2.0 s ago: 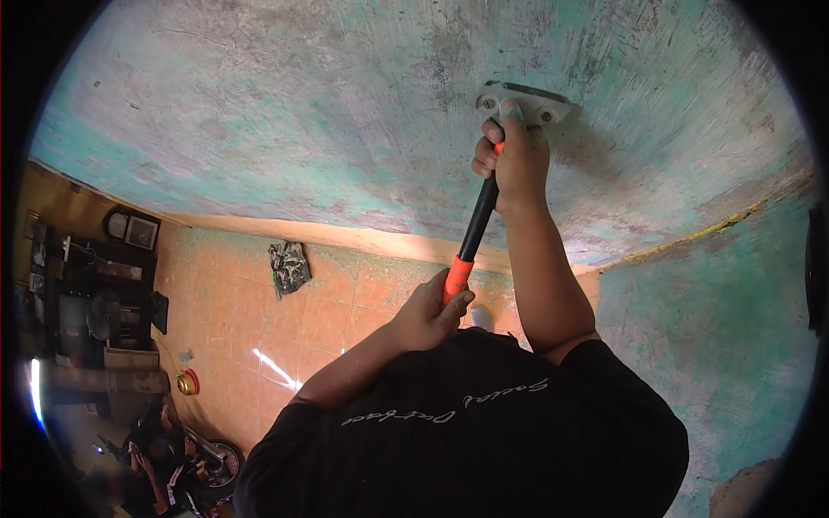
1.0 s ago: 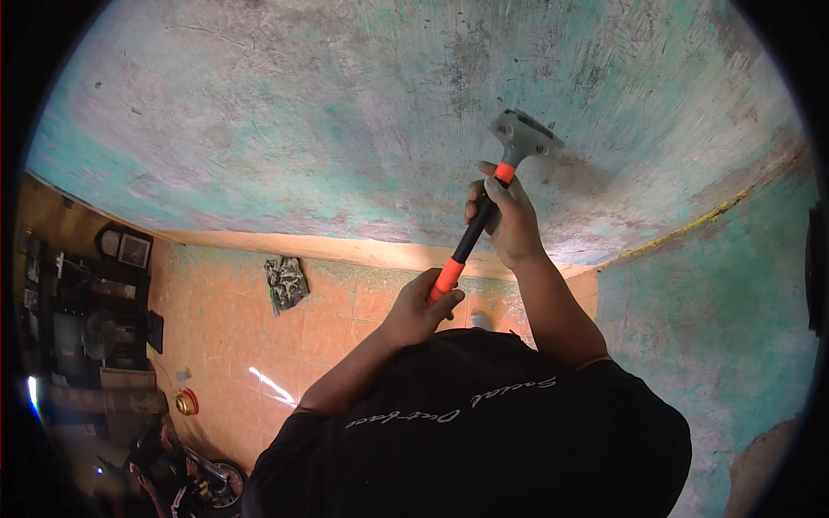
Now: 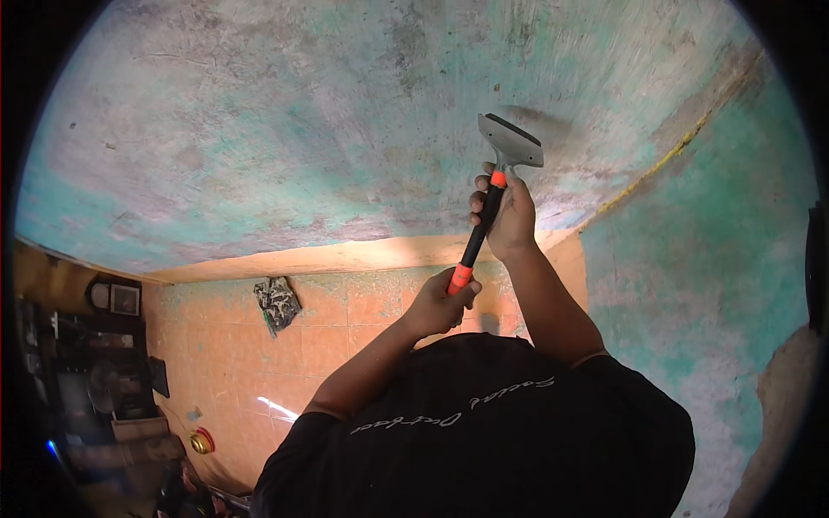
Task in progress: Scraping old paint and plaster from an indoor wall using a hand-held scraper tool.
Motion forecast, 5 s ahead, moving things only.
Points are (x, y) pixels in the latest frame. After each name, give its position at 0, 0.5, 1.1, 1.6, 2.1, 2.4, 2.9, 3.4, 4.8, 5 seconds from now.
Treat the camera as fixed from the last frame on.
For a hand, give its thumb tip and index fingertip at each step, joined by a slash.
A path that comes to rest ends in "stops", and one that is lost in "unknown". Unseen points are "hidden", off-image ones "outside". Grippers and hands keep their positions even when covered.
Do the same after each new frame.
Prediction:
paint scraper with orange and black handle: (487, 215) (519, 188) (528, 178) (530, 178) (535, 179) (537, 178) (538, 171) (539, 167) (539, 167) (537, 160)
left hand: (480, 287)/(472, 288) (527, 256)/(519, 263) (543, 245)/(538, 251) (548, 246)/(540, 250) (553, 246)/(542, 252) (556, 246)/(546, 250) (557, 240)/(547, 244) stops
right hand: (511, 171)/(487, 170) (528, 121)/(505, 131) (522, 102)/(520, 124) (521, 101)/(515, 119) (527, 101)/(522, 121) (530, 99)/(526, 121) (530, 89)/(530, 119) (528, 83)/(526, 111) stops

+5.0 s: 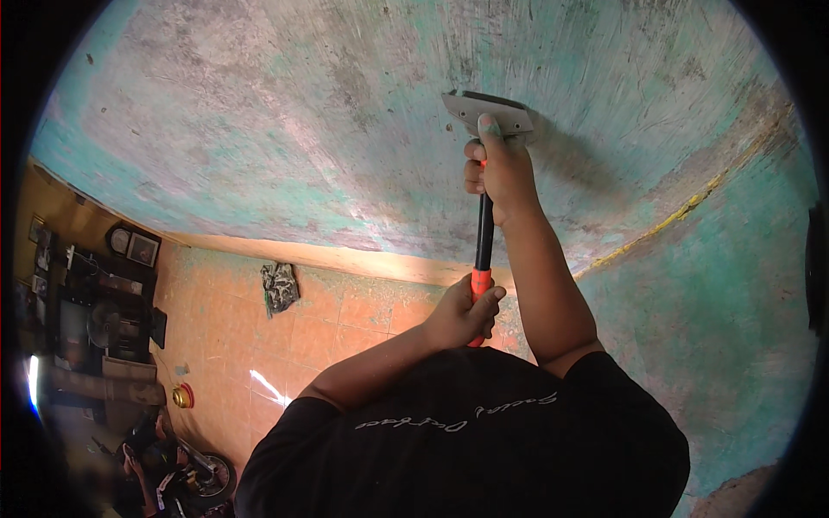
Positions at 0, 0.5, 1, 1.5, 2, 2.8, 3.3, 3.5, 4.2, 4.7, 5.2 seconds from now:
paint scraper with orange and black handle: (486, 211) (488, 218) (491, 214) (502, 216) (507, 219) (514, 215) (521, 222) (524, 217) (537, 219) (580, 234) (605, 256)
left hand: (500, 293)/(491, 296) (502, 298)/(492, 299) (504, 295)/(494, 300) (512, 295)/(500, 298) (518, 297)/(508, 299) (520, 304)/(513, 306) (516, 313)/(512, 319) (517, 310)/(516, 315) (536, 304)/(532, 306) (554, 305)/(548, 304) (569, 299)/(562, 294)
right hand: (484, 120)/(483, 150) (491, 122)/(490, 150) (493, 122)/(485, 142) (511, 126)/(505, 153) (511, 126)/(504, 155) (517, 125)/(511, 152) (528, 133)/(521, 164) (528, 130)/(517, 156) (541, 138)/(529, 158) (613, 172)/(590, 176) (651, 227)/(637, 223)

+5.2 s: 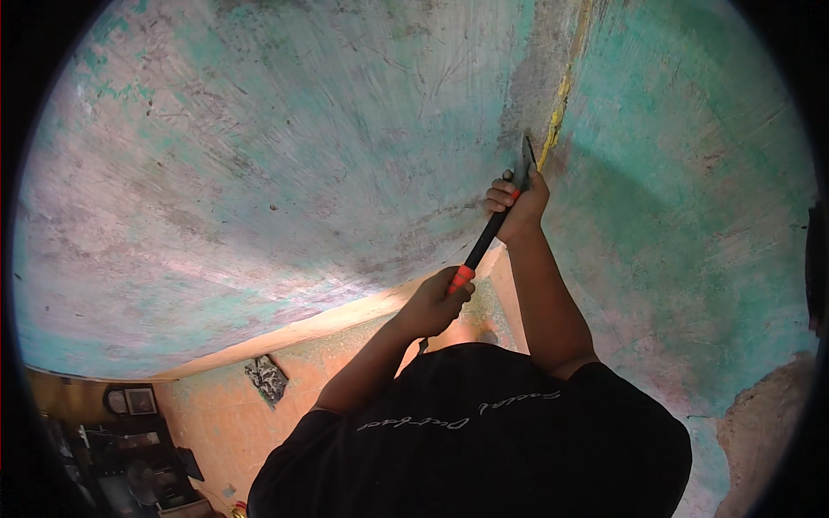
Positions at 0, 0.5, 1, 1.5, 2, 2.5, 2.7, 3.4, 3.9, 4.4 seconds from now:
paint scraper with orange and black handle: (494, 225) (493, 214) (495, 207) (500, 213) (494, 211) (490, 224) (496, 213) (494, 213) stops
left hand: (473, 288)/(470, 282) (469, 268)/(466, 260) (467, 264)/(457, 260) (470, 263)/(472, 257) (468, 254)/(476, 259) (467, 263)/(472, 268) (469, 258)/(476, 261) (467, 256)/(472, 260) stops

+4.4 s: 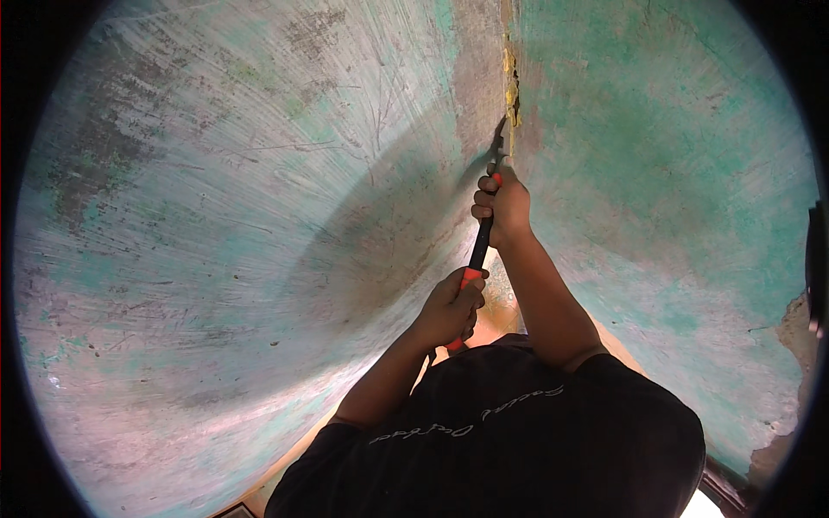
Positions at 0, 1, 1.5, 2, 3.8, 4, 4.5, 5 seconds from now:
paint scraper with orange and black handle: (486, 227) (495, 230) (497, 227) (491, 224) (492, 258) (494, 255) (496, 240) (498, 228)
left hand: (480, 281)/(485, 278) (493, 283)/(495, 281) (491, 284)/(493, 280) (489, 280)/(493, 279) (499, 289)/(492, 301) (504, 289)/(498, 305) (507, 286)/(503, 296) (507, 296)/(504, 293)
right hand: (504, 164)/(495, 171) (515, 161)/(501, 175) (511, 162)/(500, 173) (506, 159)/(496, 171) (500, 202)/(488, 215) (499, 202)/(490, 215) (501, 180)/(488, 195) (500, 161)/(486, 172)

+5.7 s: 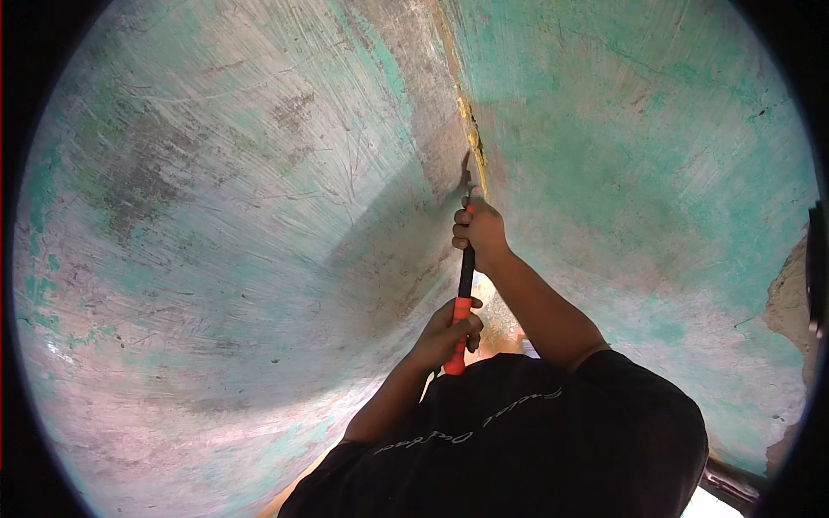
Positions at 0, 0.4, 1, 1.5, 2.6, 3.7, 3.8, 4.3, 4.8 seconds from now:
paint scraper with orange and black handle: (468, 256) (467, 266) (466, 253) (461, 241) (476, 223) (464, 225) (468, 217) (463, 216) (466, 211)
left hand: (470, 317)/(475, 306) (474, 320)/(481, 306) (475, 326)/(481, 312) (459, 326)/(478, 310) (481, 334)/(506, 319) (459, 321)/(486, 319) (468, 317)/(491, 316) (467, 312)/(486, 315) (472, 310)/(489, 317)
right hand: (468, 199)/(459, 209) (470, 200)/(462, 208) (470, 193)/(462, 202) (464, 176)/(463, 186) (465, 136)/(455, 152) (458, 131)/(445, 148) (462, 129)/(448, 144) (450, 132)/(442, 149) (457, 118)/(444, 141)

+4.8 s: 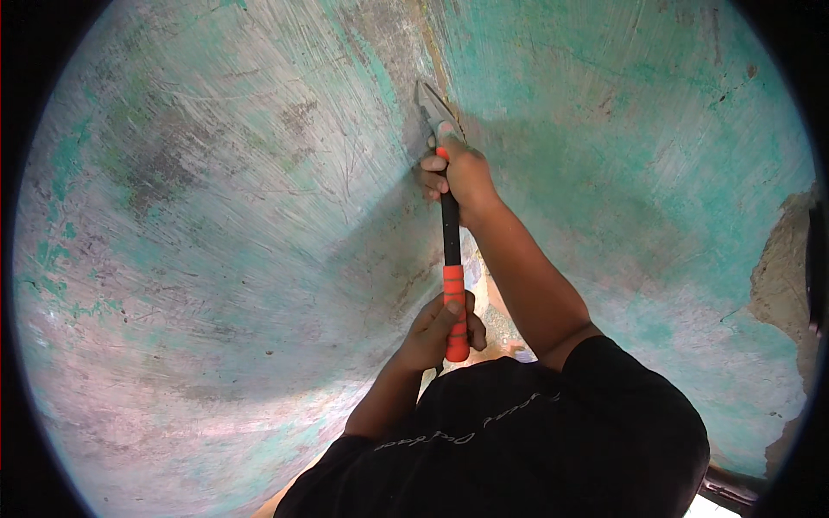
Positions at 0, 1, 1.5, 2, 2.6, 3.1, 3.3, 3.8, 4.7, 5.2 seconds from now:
paint scraper with orange and black handle: (449, 214) (441, 198) (437, 191) (438, 189) (424, 188) (426, 175) (410, 165) (400, 142) (275, 6) (119, 154)
left hand: (456, 307)/(472, 315) (443, 309)/(467, 307) (450, 289)/(467, 295) (451, 284)/(467, 292) (440, 280)/(456, 289) (436, 290)/(455, 282) (414, 312)/(436, 275) (429, 306)/(439, 255) (364, 260)/(366, 179) (258, 305)/(253, 245)
right hand: (443, 129)/(431, 150) (432, 106)/(419, 126) (421, 96)/(408, 118) (423, 90)/(410, 111) (422, 84)/(405, 108) (420, 70)/(397, 92) (418, 73)/(392, 104) (428, 99)/(432, 63) (292, 20)/outside unknown

